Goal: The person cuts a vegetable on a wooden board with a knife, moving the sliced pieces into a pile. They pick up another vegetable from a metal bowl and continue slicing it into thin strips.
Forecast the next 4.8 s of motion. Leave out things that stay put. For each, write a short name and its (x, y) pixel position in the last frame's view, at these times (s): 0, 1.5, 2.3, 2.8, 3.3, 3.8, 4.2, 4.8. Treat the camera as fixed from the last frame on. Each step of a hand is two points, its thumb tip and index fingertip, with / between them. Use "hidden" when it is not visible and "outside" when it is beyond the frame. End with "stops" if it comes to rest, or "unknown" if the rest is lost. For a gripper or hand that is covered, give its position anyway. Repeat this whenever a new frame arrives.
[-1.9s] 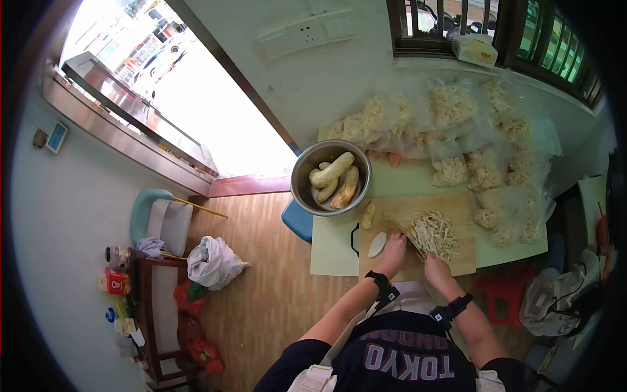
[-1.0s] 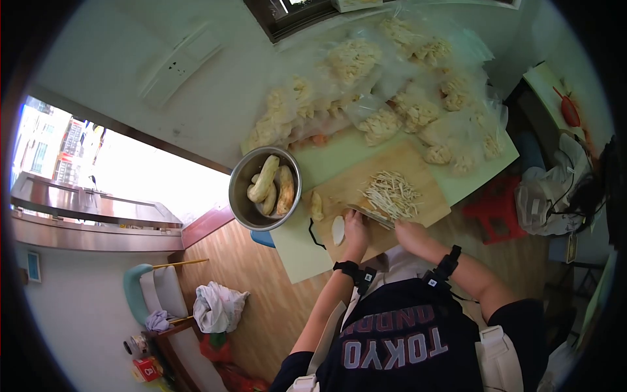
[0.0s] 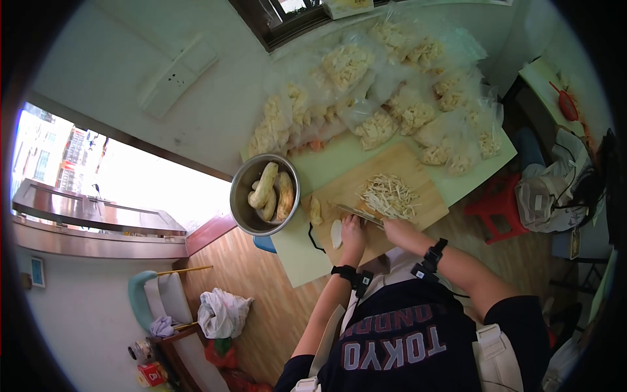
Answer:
kitchen knife: (362, 215) (369, 220) (369, 222) (369, 214) (361, 218) (371, 225) (360, 218) (367, 224)
right hand: (387, 229)/(387, 224) (400, 235)/(400, 233) (401, 238)/(400, 235) (392, 226)/(396, 226) (387, 230)/(388, 227) (400, 238)/(400, 234) (386, 228)/(386, 227) (401, 240)/(400, 236)

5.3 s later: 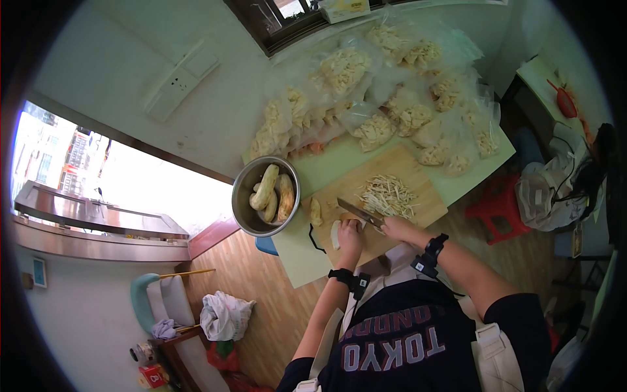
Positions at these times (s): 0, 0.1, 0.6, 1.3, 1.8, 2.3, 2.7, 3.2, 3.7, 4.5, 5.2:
kitchen knife: (361, 214) (362, 212) (366, 225) (368, 226) (366, 225) (367, 227) (364, 224) (366, 227) (351, 219) (366, 230) (379, 231)
right hand: (385, 228)/(387, 228) (386, 227)/(387, 227) (398, 240)/(397, 236) (399, 239)/(399, 235) (387, 235)/(389, 231) (394, 240)/(395, 236) (383, 234)/(386, 231) (392, 239)/(397, 234) (376, 228)/(381, 227) (391, 244)/(394, 245) (407, 240)/(409, 240)

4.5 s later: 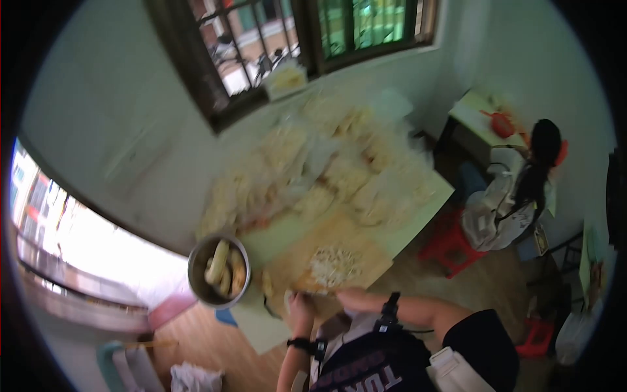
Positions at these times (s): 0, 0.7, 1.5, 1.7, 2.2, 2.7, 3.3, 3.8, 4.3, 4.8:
kitchen knife: (317, 292) (330, 292) (315, 287) (314, 286) (301, 278) (310, 287) (314, 283) (301, 281) (311, 290) (308, 278)
right hand: (343, 302)/(346, 301) (357, 295)/(359, 294) (343, 296)/(344, 294) (343, 295)/(344, 292) (326, 285)/(330, 285) (340, 295)/(340, 294) (336, 292)/(341, 292) (326, 291)/(331, 290) (340, 295)/(339, 291) (330, 288)/(336, 288)

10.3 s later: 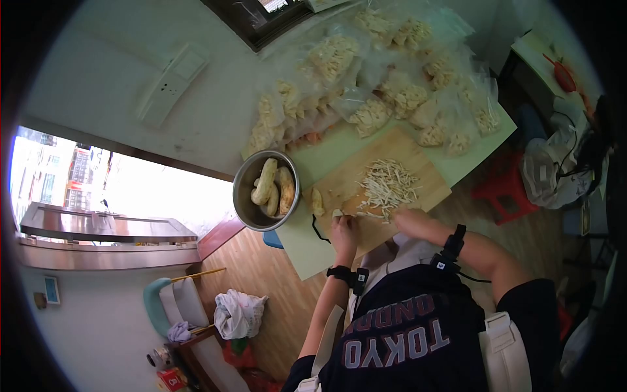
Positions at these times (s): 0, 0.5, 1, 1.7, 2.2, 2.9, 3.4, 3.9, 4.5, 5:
kitchen knife: (370, 216) (370, 217) (371, 219) (373, 203) (367, 207) (363, 207) (356, 197) (364, 207) (362, 201) (356, 203)
white oval vegetable slice: (336, 215) (336, 215) (339, 218) (353, 214) (357, 210) stops
left hand: (352, 219)/(351, 219) (352, 219)/(350, 221) (342, 219)/(333, 212) (346, 218)/(346, 218) (360, 213)/(359, 208) (361, 213)/(360, 206) (361, 213)/(359, 210) (360, 211)/(358, 205) (360, 214)/(357, 210) (358, 214)/(357, 211)
right hand: (399, 224)/(402, 224) (400, 227)/(401, 227) (398, 225)/(403, 224) (399, 215)/(405, 215) (395, 219)/(398, 215) (392, 219)/(393, 216) (385, 210)/(387, 210) (394, 218)/(395, 216) (387, 215)/(391, 215) (383, 214)/(387, 214)

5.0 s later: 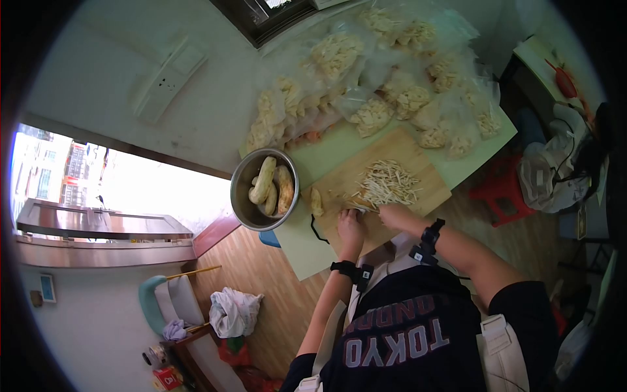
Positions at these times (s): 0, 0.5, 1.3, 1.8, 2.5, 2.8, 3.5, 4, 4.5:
kitchen knife: (357, 204) (364, 213) (366, 215) (355, 199) (357, 212) (367, 205) (360, 202) (365, 217) (365, 209)
right hand: (383, 216)/(387, 215) (396, 223)/(397, 221) (397, 223)/(397, 221) (382, 216)/(387, 216) (387, 222)/(387, 220) (392, 221)/(395, 218) (383, 218)/(389, 217) (399, 227)/(397, 223) (392, 222)/(395, 223)

